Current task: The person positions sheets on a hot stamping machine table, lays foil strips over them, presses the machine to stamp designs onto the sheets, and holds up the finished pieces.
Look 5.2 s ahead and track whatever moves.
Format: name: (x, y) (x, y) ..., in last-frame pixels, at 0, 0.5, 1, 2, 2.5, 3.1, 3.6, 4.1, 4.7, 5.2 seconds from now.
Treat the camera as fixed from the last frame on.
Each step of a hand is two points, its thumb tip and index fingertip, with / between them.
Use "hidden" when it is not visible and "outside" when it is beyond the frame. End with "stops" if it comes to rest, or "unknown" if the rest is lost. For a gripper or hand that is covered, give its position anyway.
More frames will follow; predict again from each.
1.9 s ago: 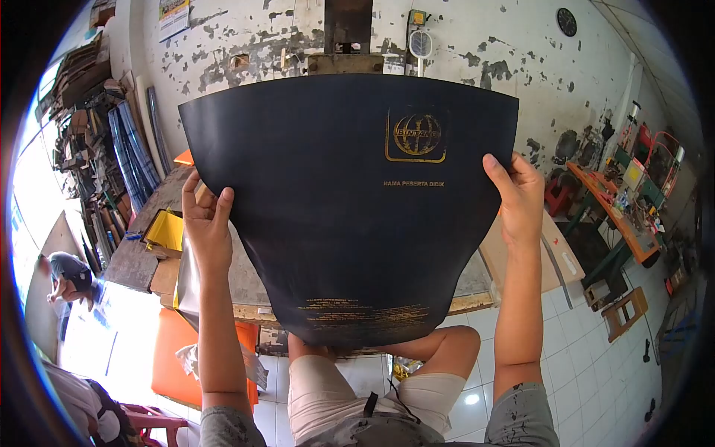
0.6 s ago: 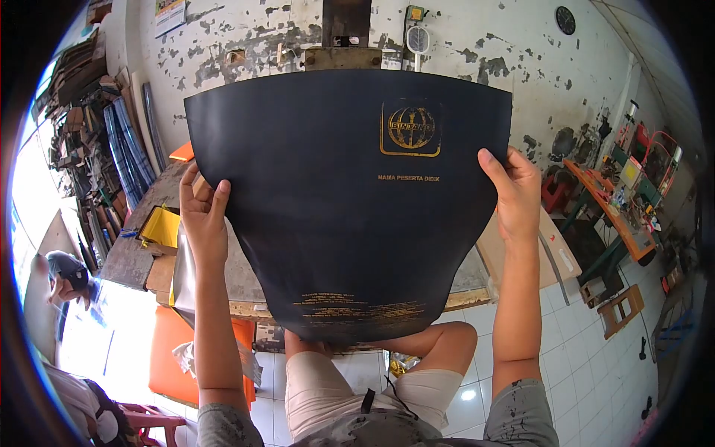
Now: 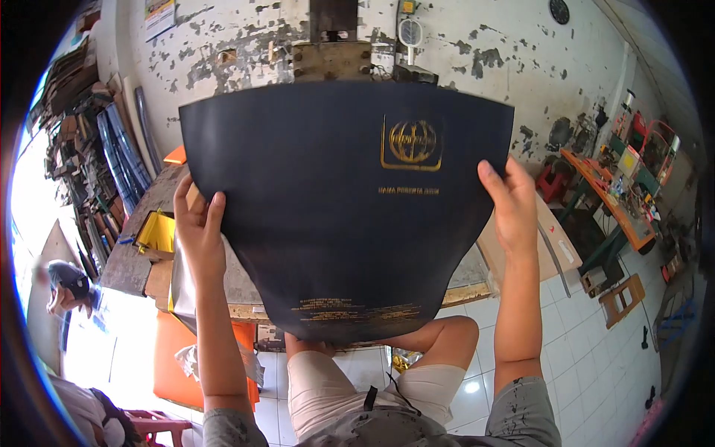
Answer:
dark navy sheet with gold logos: (350, 210) (402, 304) (340, 299) (351, 277) (338, 268) (334, 271) (339, 249) stops
gold foil strip: (182, 285) (182, 285) (182, 285) (182, 285) (182, 285) (184, 301) (194, 316) (203, 287) (286, 310) (311, 279)
left hand: (218, 193)/(193, 173) (305, 335)/(277, 300) (263, 294)/(259, 277) (277, 266)/(272, 249) (312, 321)/(306, 297) (214, 334)/(197, 334) (180, 330)/(183, 326) (167, 296)/(185, 276) (215, 294)/(232, 306) (222, 254)/(218, 238)
right hand: (481, 165)/(475, 152) (512, 318)/(541, 296) (415, 271)/(411, 265) (409, 231)/(409, 223) (400, 259)/(404, 244) (368, 310)/(375, 282) (272, 411)/(258, 360) (224, 374)/(239, 332) (432, 361)/(438, 355) (471, 290)/(475, 293)

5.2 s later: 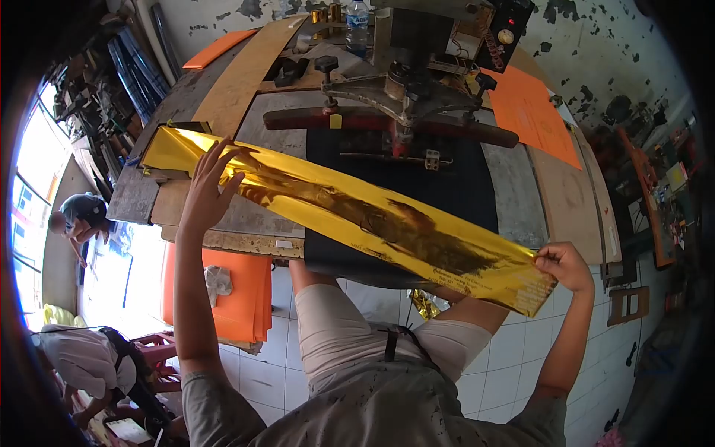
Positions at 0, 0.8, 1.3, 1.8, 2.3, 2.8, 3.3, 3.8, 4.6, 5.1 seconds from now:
dark navy sheet with gold logos: (430, 192) (430, 192) (430, 192) (430, 192) (430, 192) (430, 192) (402, 203) (396, 223) (404, 206) (398, 230)
gold foil strip: (357, 215) (359, 167) (362, 162) (348, 163) (340, 161) (337, 158) (326, 151) (326, 151) (336, 227) (248, 290)
left hand: (239, 173)/(236, 152) (267, 155)/(272, 132) (270, 151)/(272, 135) (270, 150)/(273, 134) (271, 150)/(274, 135) (262, 188)/(264, 157) (321, 243)/(319, 211) stops
right hand: (535, 261)/(536, 265) (546, 170)/(552, 172) (542, 160)/(547, 164) (540, 158)/(544, 163) (540, 157)/(544, 163) (557, 163)/(567, 152) (467, 209)/(474, 188) (461, 196)/(466, 177) (380, 335)/(380, 301) (312, 420)/(288, 397)

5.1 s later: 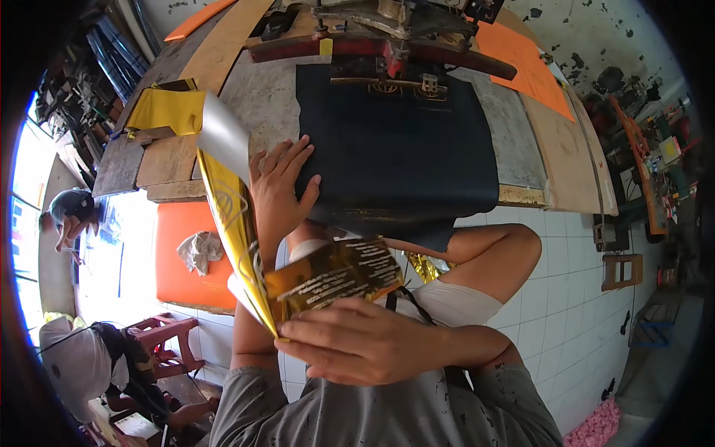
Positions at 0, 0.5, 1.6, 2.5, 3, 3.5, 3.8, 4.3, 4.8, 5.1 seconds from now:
dark navy sheet with gold logos: (397, 156) (398, 149) (400, 147) (390, 146) (391, 166) (389, 170) (386, 170) (386, 171) (388, 182) (390, 183)
gold foil strip: (237, 229) (221, 224) (202, 236) (169, 212) stops
left hand: (312, 178)/(310, 146) (312, 178)/(310, 145) (264, 264)/(260, 252) (145, 291)/(133, 290) (364, 179)/(348, 134) (370, 196)/(357, 160) (369, 198)/(362, 161) (370, 201)/(369, 168) (380, 190)/(372, 151) (381, 185)/(381, 149)
right hand: (315, 372)/(285, 341) (417, 254)/(422, 219) (499, 217)/(514, 195) (461, 182)/(474, 148) (462, 230)/(475, 196) (462, 226)/(475, 200) (392, 198)/(405, 163) (393, 201)/(400, 169) (397, 227)/(402, 200) (398, 225)/(401, 200)

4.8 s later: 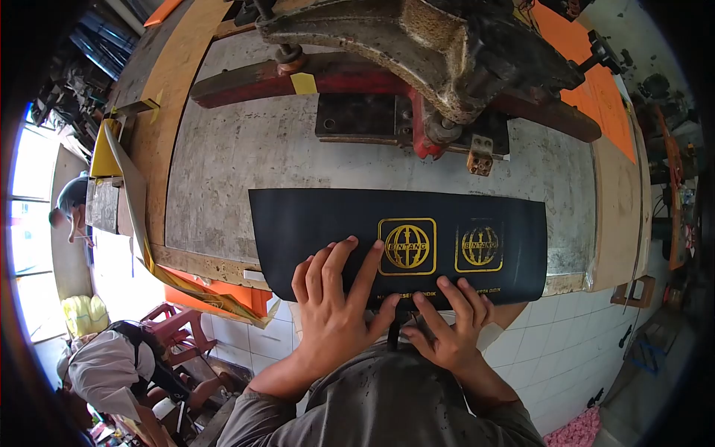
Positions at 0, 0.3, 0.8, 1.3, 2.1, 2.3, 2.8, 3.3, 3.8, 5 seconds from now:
left hand: (387, 297)/(380, 250) (388, 294)/(394, 245) (390, 296)/(410, 252) (360, 297)/(356, 242) (359, 296)/(353, 245) (360, 297)/(353, 246) (360, 297)/(353, 247) (361, 298)/(356, 248) (363, 299)/(354, 250) (351, 296)/(335, 249)
right hand: (403, 330)/(415, 299) (404, 329)/(413, 298) (406, 325)/(413, 298) (410, 320)/(423, 290) (412, 320)/(422, 292) (408, 324)/(419, 295) (393, 333)/(403, 298) (437, 324)/(454, 294) (432, 328)/(450, 296) (480, 312)/(496, 282)

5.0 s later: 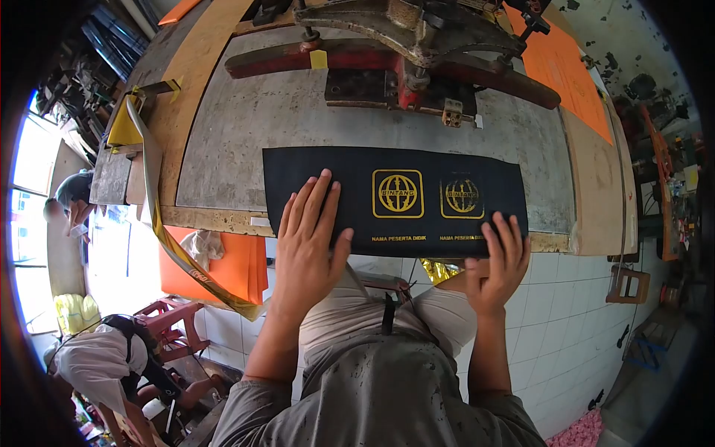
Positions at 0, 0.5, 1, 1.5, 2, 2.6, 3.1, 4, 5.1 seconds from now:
dark navy sheet with gold logos: (395, 212) (399, 218) (400, 244) outside hidden hidden hidden hidden hidden
left hand: (349, 234)/(336, 188) (314, 209)/(291, 161) (309, 219)/(285, 175) unknown
right hand: (468, 255)/(481, 229) (499, 218)/(523, 188) (505, 230)/(524, 211) unknown

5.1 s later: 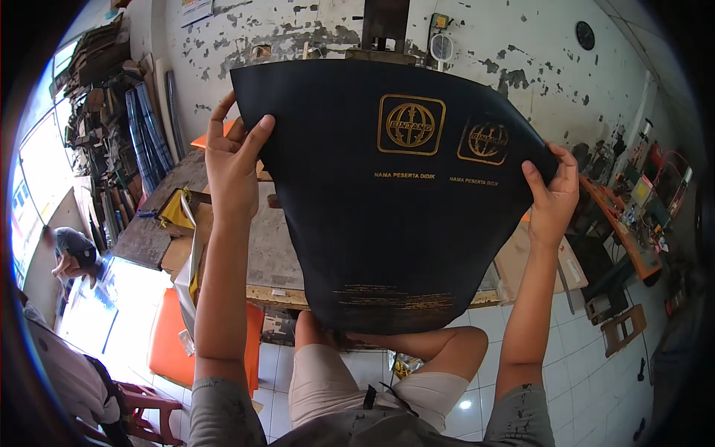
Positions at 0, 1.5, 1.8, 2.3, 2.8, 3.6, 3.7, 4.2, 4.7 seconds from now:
dark navy sheet with gold logos: (389, 199) (359, 284) (375, 327) (385, 279) (370, 247) (357, 249) (354, 250) (356, 250) (270, 269)
left hand: (270, 116)/(241, 94) (252, 269)/(232, 239) (274, 307)/(264, 289) (310, 275)/(282, 242) (296, 239)/(268, 216) (274, 235)/(249, 214) (272, 235)/(246, 213) (272, 235)/(246, 212) (166, 265)/(138, 232)
right hand: (528, 161)/(548, 144) (467, 306)/(482, 266) (469, 341)/(485, 317) (469, 279)/(479, 256) (461, 232)/(471, 208) (447, 240)/(458, 216) (443, 242)/(453, 219) (443, 243)/(454, 220) (441, 270)/(444, 248)

